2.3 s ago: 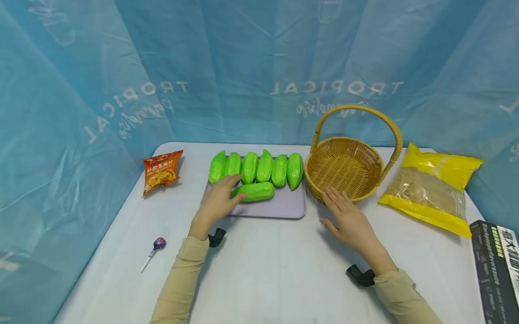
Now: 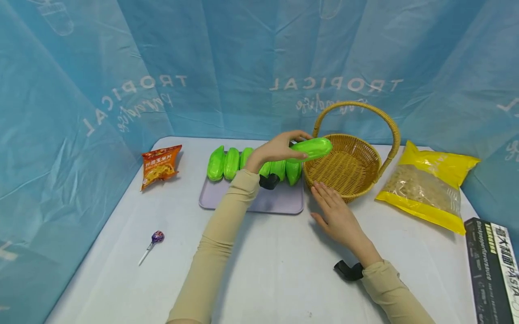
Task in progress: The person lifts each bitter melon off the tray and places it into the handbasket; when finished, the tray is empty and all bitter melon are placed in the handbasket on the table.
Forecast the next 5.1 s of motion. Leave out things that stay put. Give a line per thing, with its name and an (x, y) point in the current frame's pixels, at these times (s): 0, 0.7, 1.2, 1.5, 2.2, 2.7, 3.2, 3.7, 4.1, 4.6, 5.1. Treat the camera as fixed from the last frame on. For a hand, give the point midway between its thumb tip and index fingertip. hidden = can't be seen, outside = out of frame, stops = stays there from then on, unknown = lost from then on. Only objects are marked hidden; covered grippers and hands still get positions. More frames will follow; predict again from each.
green bitter melon: (311, 148) (335, 147) (341, 146) (341, 155) (345, 151) (339, 154) stops
left hand: (305, 148) (330, 142) (338, 142) (339, 148) (337, 142) (345, 134) (345, 131) (284, 122) (229, 128) (202, 143) (203, 149)

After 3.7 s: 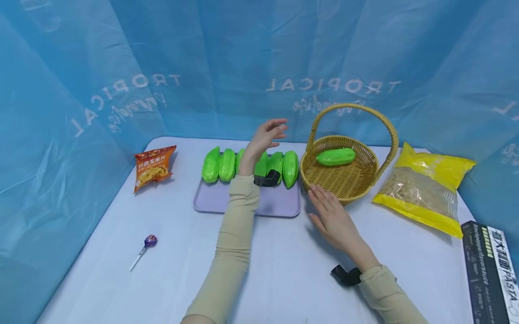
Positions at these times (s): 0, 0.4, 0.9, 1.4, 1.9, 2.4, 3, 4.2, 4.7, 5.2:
green bitter melon: (212, 166) (212, 166) (212, 166) (212, 166) (212, 166) (211, 166) (210, 158) (272, 143) (315, 149) (337, 142)
left hand: (280, 124) (225, 129) (197, 144) (198, 150) (204, 154) (203, 157) (199, 149) (263, 133) (309, 136) (333, 130)

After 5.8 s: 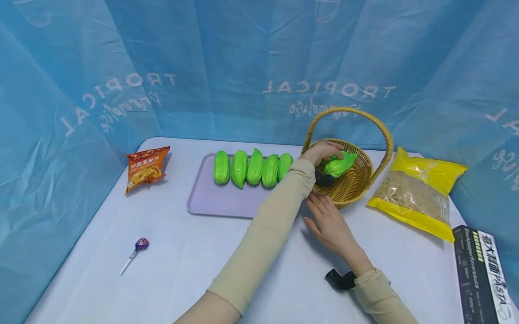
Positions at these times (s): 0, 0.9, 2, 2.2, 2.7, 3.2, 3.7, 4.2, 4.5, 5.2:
green bitter melon: (221, 167) (221, 167) (221, 167) (221, 167) (221, 167) (221, 167) (222, 168) (220, 164) (219, 155) (256, 140)
left hand: (337, 152) (339, 150) (289, 135) (266, 135) (219, 142) (211, 152) (216, 158) (211, 157) (210, 147) (248, 131)

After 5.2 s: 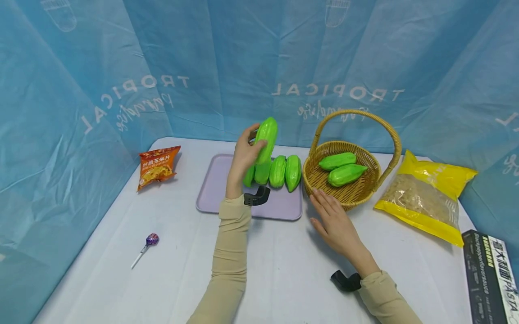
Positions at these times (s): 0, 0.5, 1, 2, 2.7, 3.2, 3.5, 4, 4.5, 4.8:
green bitter melon: (265, 140) (309, 138) (336, 147) (353, 169) (355, 182) (355, 188) stops
left hand: (257, 132) (306, 131) (334, 140) (355, 161) (356, 175) (355, 183) (356, 180) (352, 166) (338, 159) (320, 145)

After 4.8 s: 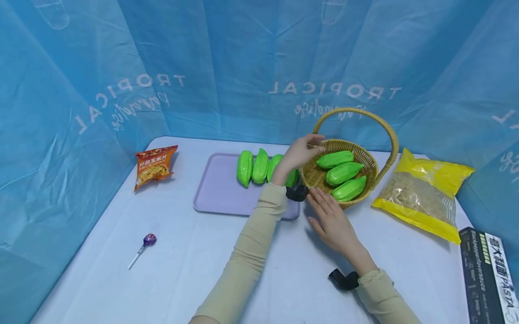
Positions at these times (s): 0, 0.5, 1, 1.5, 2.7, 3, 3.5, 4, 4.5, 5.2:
green bitter melon: (245, 168) (245, 168) (245, 168) (245, 168) (238, 165) (240, 161) (255, 156) (280, 152) (306, 145) (332, 144)
left hand: (318, 144) (285, 136) (256, 136) (243, 141) (233, 158) (232, 154) (246, 147) (274, 144) (302, 138) (331, 140)

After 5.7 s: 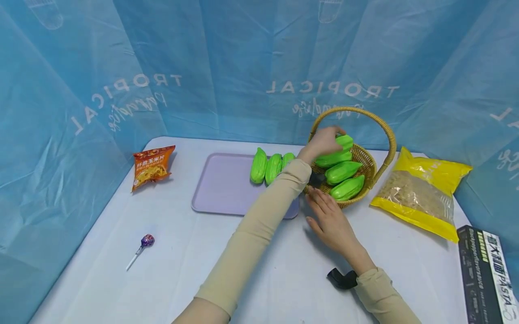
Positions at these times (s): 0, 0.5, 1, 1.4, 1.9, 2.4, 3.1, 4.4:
left hand: (337, 141) (343, 147) (344, 150) (342, 145) (328, 138) (303, 131) (257, 138) (257, 157)

